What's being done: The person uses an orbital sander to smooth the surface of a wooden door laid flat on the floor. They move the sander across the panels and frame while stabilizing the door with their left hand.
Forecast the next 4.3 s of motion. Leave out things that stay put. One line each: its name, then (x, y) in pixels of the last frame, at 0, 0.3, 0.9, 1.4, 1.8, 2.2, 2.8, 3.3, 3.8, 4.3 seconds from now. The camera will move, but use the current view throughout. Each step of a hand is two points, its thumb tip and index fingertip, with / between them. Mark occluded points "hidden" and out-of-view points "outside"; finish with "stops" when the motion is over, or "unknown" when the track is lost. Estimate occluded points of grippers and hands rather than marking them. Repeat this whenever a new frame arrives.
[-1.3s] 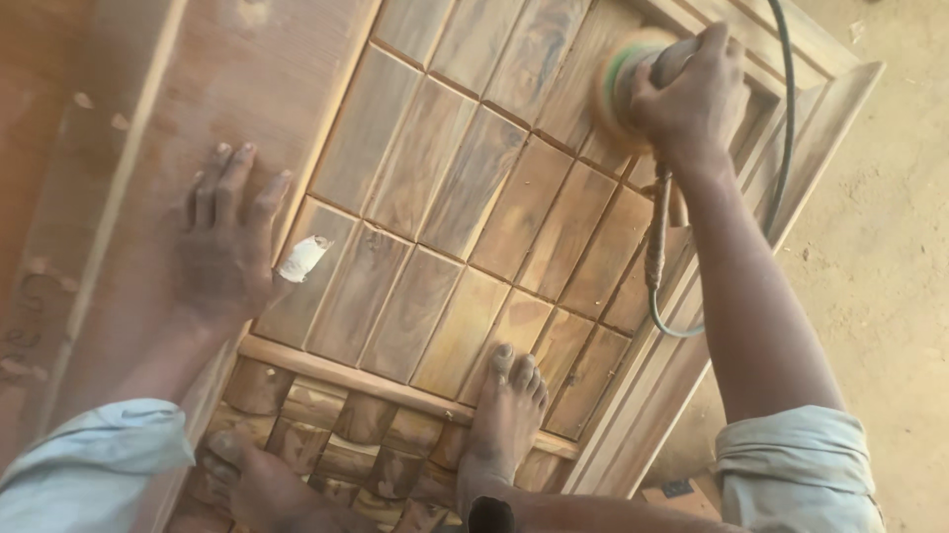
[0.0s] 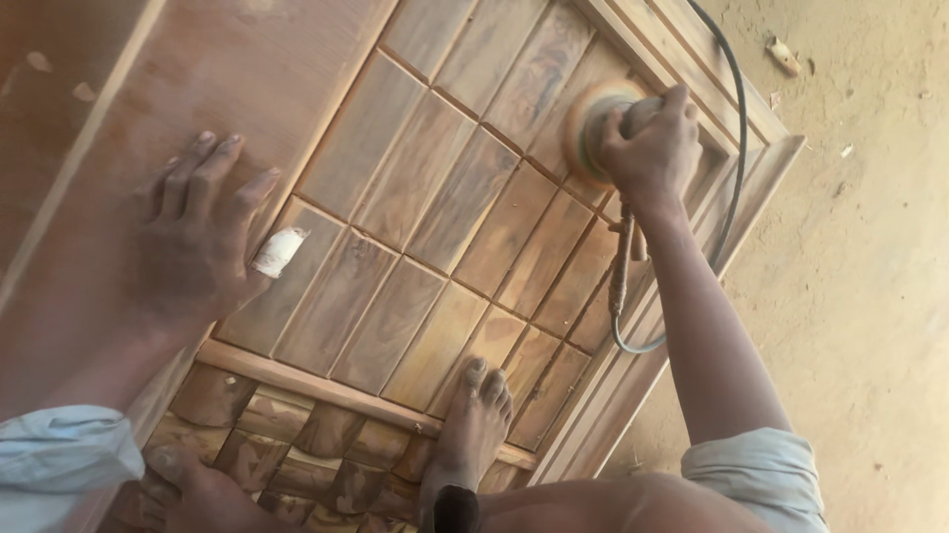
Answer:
corded orbital sander: (618, 130) (616, 143) (565, 130) (482, 203) (407, 355) (419, 367) (401, 371) (383, 382) stops
left hand: (284, 240)/(267, 175) (288, 241)/(270, 173) (289, 238)/(275, 170) (293, 230)/(278, 165) (290, 230)/(272, 165) (301, 209)/(275, 147) (379, 210)/(309, 130) (503, 307)/(485, 236) (532, 335)/(541, 278) (459, 302)/(437, 239)
right hand: (614, 118)/(661, 101) (612, 130)/(657, 112) (557, 122)/(601, 99) (471, 222)/(509, 180) (406, 386)/(404, 338) (418, 380)/(427, 346) (403, 395)/(415, 312) (395, 405)/(416, 327) (433, 367)/(449, 319) (490, 381)/(434, 292)

